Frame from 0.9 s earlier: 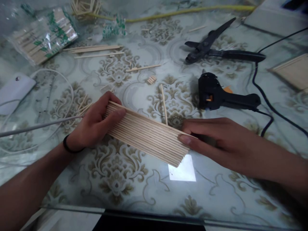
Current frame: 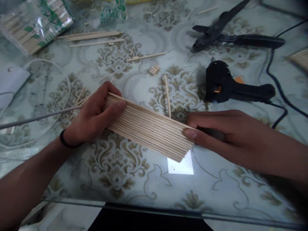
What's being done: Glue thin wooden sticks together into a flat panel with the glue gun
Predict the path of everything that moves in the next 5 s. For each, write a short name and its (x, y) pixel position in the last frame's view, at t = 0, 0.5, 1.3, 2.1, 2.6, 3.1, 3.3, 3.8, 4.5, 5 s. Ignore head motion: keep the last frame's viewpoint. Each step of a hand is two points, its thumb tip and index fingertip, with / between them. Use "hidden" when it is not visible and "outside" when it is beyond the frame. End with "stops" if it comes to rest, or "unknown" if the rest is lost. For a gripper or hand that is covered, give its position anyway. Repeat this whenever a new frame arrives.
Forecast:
left hand: (127, 103)/(120, 105) (128, 103)/(120, 104) (131, 104)/(119, 103) (133, 106)/(121, 102) (125, 101)/(120, 102) (124, 100)/(120, 100) (126, 102)/(119, 104) (123, 101)/(116, 106) stops
right hand: (182, 137)/(205, 143) (183, 134)/(205, 143) (186, 135)/(200, 139) (188, 135)/(201, 137) (188, 136)/(198, 138) unknown

